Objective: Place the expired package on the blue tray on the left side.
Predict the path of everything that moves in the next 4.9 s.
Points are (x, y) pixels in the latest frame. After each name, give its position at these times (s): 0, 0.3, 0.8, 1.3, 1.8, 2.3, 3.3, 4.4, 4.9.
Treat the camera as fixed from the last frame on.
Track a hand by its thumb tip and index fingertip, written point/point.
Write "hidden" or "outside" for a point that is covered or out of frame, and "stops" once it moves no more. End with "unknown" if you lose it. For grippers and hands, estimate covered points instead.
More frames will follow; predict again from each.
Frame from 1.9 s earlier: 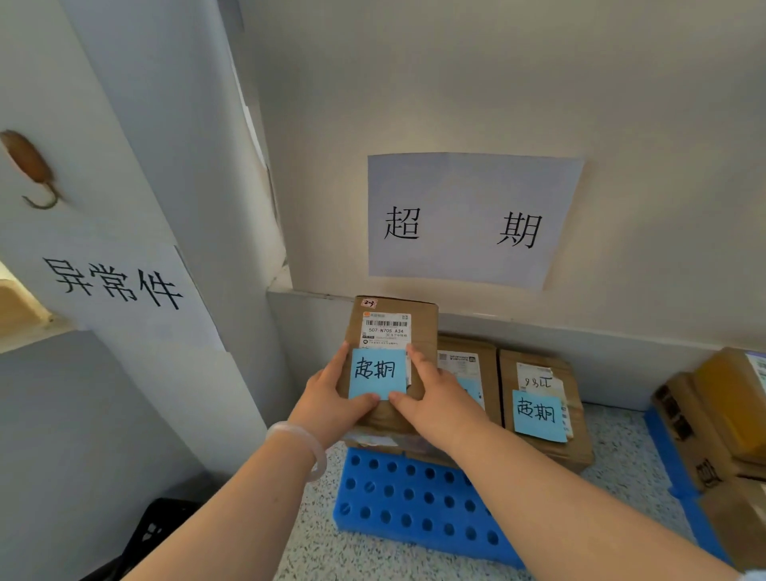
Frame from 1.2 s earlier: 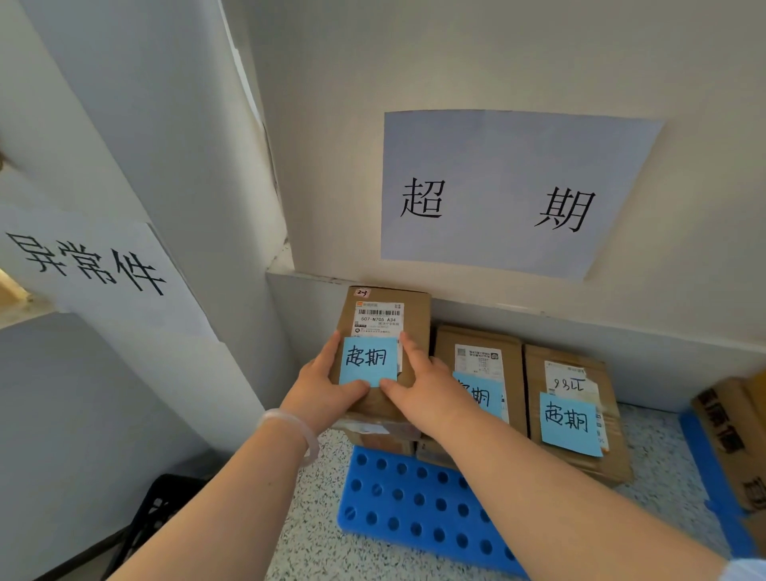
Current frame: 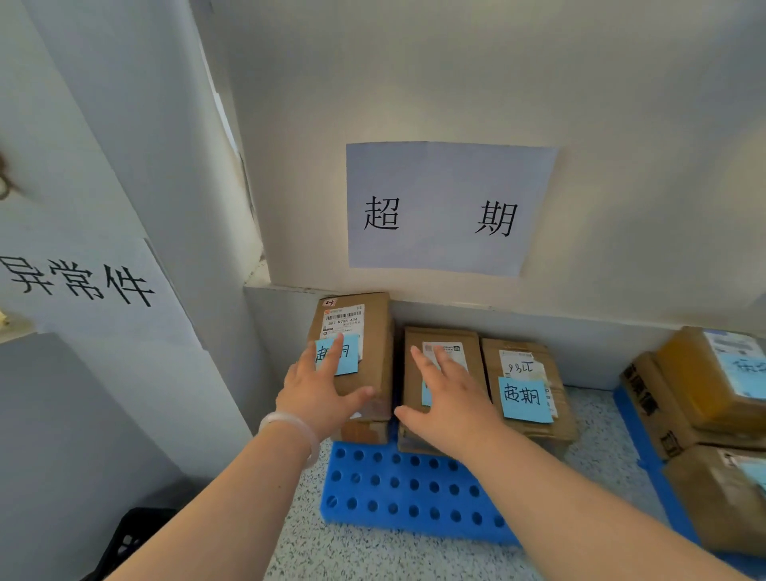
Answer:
brown box with blue 超期 (expired) note and small red-marked sticker: (353, 352) (264, 384) (264, 384) (264, 384) (264, 384) (264, 384) (260, 373) (332, 377) (416, 374)
left hand: (372, 382)/(336, 330) (429, 410)/(396, 338) (457, 487)/(423, 388) (461, 521)/(423, 416) (369, 492)/(331, 409) (269, 434)/(234, 387) (261, 415)/(224, 380) (285, 389)/(259, 358) (406, 399)/(366, 361)
right hand: (394, 403)/(415, 339) (449, 462)/(485, 374) (456, 537)/(490, 419) (461, 565)/(489, 434) (371, 521)/(391, 413) (270, 451)/(278, 383) (243, 400)/(280, 368) (340, 404)/(375, 369) (452, 394)/(449, 371)

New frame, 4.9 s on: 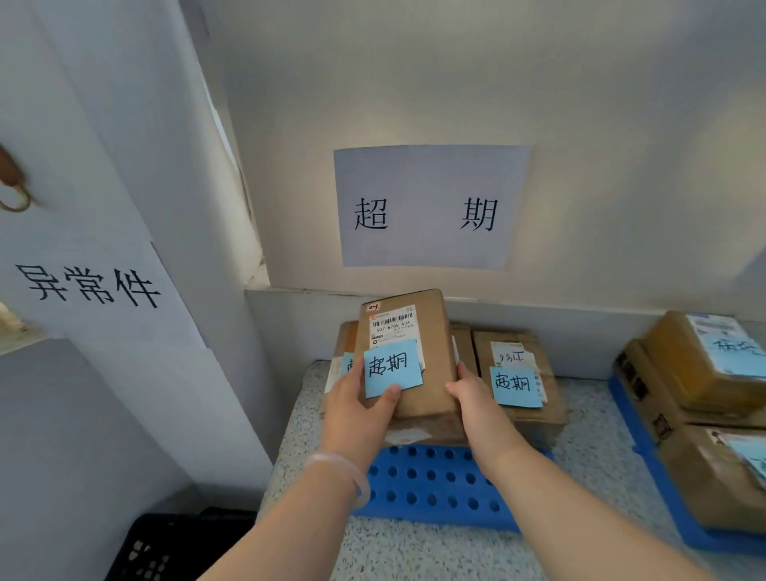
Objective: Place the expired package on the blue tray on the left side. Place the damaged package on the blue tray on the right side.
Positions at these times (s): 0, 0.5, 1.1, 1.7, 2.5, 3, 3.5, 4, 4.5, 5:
brown box with blue 超期 (expired) note and small red-marked sticker: (407, 363) (505, 375) (535, 371) (528, 360) (529, 369) (529, 369) (529, 369) hidden hidden hidden
left hand: (396, 383)/(358, 351) (502, 399)/(460, 351) (541, 398)/(495, 353) (535, 389)/(493, 344) (565, 431)/(512, 365) outside/(724, 441) outside unknown
right hand: (440, 379)/(437, 358) (564, 398)/(551, 354) (565, 382)/(572, 350) (555, 375)/(562, 343) (585, 452)/(599, 381) outside outside unknown

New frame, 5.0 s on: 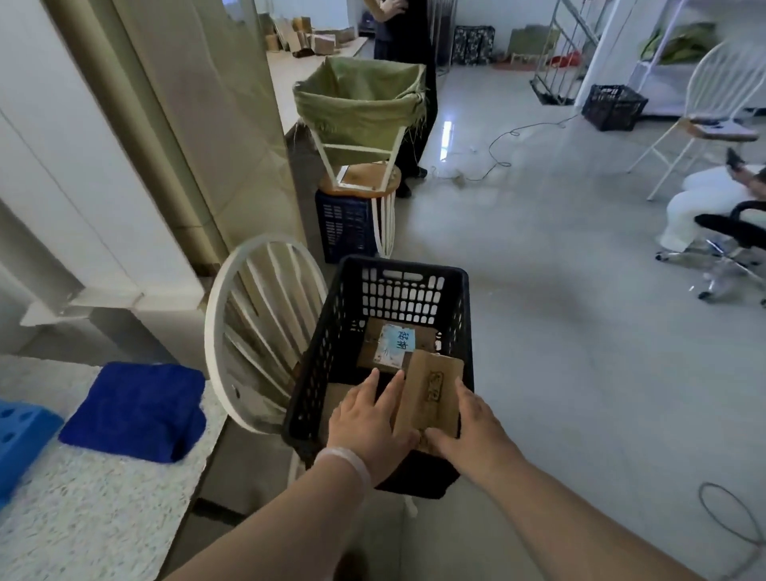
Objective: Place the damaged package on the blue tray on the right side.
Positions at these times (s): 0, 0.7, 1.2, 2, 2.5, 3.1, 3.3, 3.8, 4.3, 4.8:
brown box with black printed text and blue 破损 (damaged) note: (429, 395) (430, 389) (412, 323) (430, 262) (412, 257) (426, 261) (433, 257) (419, 252) (432, 254) (360, 283)
left hand: (418, 426)/(398, 364) (413, 425)/(412, 374) (434, 346)/(393, 305) (406, 261)/(392, 233) (444, 269)/(372, 239) (440, 262)/(389, 245) (422, 270)/(400, 239) (435, 265)/(369, 246) (419, 252)/(386, 230) (356, 303)/(324, 255)
right hand: (423, 426)/(458, 372) (423, 403)/(453, 380) (436, 316)/(441, 304) (445, 267)/(461, 254) (445, 250)/(441, 239) (439, 256)/(462, 246) (435, 268)/(463, 240) (437, 260)/(424, 241) (445, 268)/(463, 228) (371, 300)/(376, 249)

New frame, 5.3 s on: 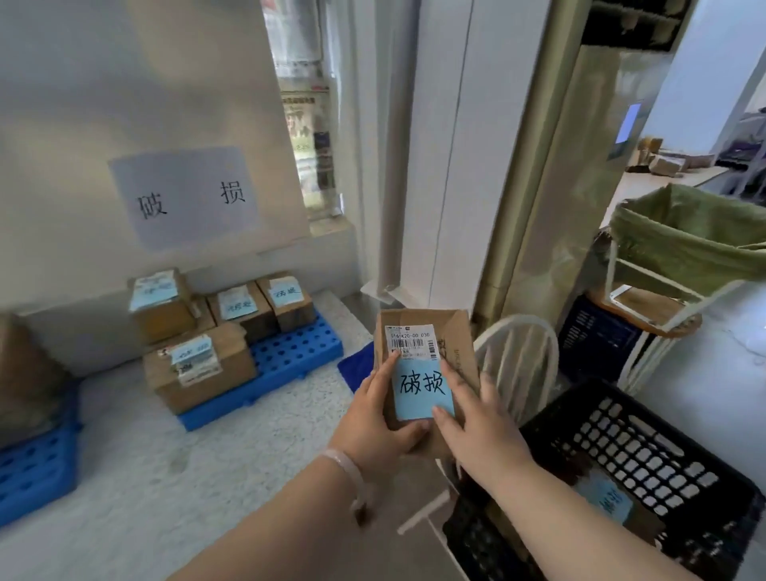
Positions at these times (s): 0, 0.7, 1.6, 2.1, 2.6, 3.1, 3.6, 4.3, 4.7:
brown box with black printed text and blue 破损 (damaged) note: (425, 377) (261, 384) (251, 298) (244, 299) (244, 305) (241, 300) (237, 288) stops
left hand: (429, 423)/(398, 348) (218, 415)/(185, 360) (238, 284)/(197, 261) (225, 279)/(193, 263) (222, 283)/(193, 268) (220, 277)/(190, 261) (217, 274)/(186, 254) (224, 342)/(200, 288) (326, 405)/(317, 333)
right hand: (432, 403)/(443, 353) (220, 397)/(236, 351) (238, 273)/(245, 255) (232, 269)/(238, 256) (230, 272)/(237, 260) (227, 267)/(233, 253) (224, 272)/(230, 247) (193, 368)/(217, 305) (293, 443)/(335, 359)

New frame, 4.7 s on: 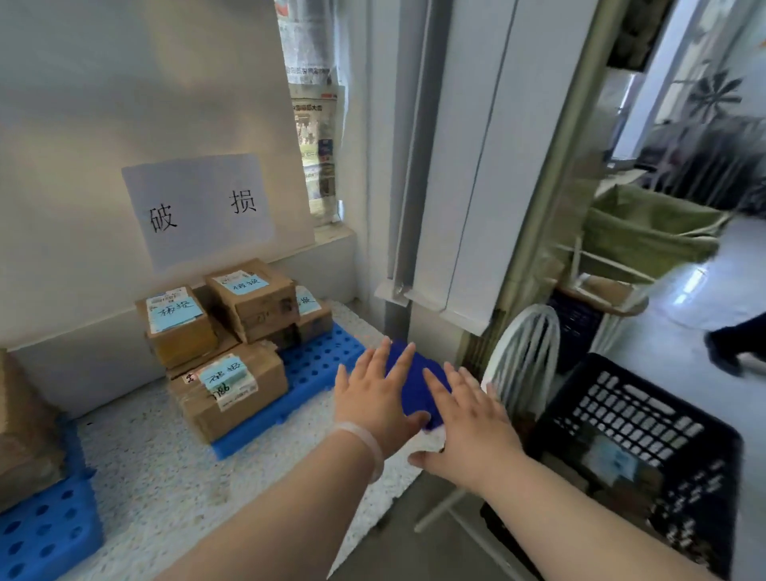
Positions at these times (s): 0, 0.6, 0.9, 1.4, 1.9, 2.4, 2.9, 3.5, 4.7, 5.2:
small brown box with QR label and blue 破损 (damaged) note: hidden (561, 490) (561, 490) (561, 490) (562, 487) (598, 453) (682, 396) (705, 378) (705, 384) (702, 371)
left hand: (431, 404)/(410, 336) (612, 483)/(605, 401) (642, 482)/(625, 412) (618, 488)/(593, 433) (581, 502)/(558, 455) (614, 465)/(592, 416) (696, 385)/(652, 358) (723, 363)/(653, 366) (699, 363)/(651, 326) (729, 348)/(644, 322)
right hand: (406, 445)/(430, 359) (602, 506)/(643, 434) (671, 496)/(703, 441) (638, 496)/(654, 463) (579, 499)/(590, 490) (614, 461)/(622, 456) (703, 400)/(723, 379) (732, 409)/(731, 369) (750, 390)/(749, 386) (733, 384)/(737, 403)

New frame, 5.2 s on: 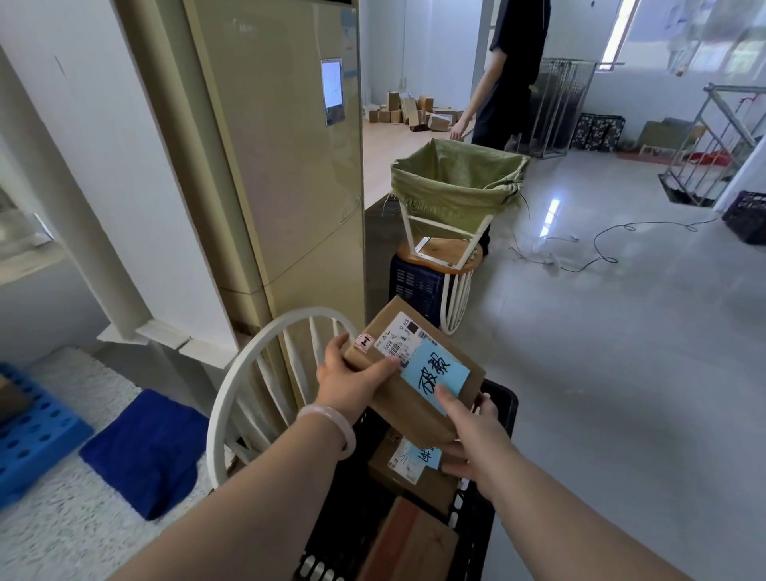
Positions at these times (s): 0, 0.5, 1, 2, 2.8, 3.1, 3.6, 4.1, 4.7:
small brown box with QR label and blue 破损 (damaged) note: (414, 371) (324, 395) (65, 515) outside outside outside outside outside outside
left hand: (407, 354)/(352, 327) (306, 370)/(233, 335) (50, 548)/outside outside outside outside outside outside outside
right hand: (432, 386)/(458, 395) (345, 416)/(361, 391) (63, 529)/(129, 410) outside outside outside outside outside outside

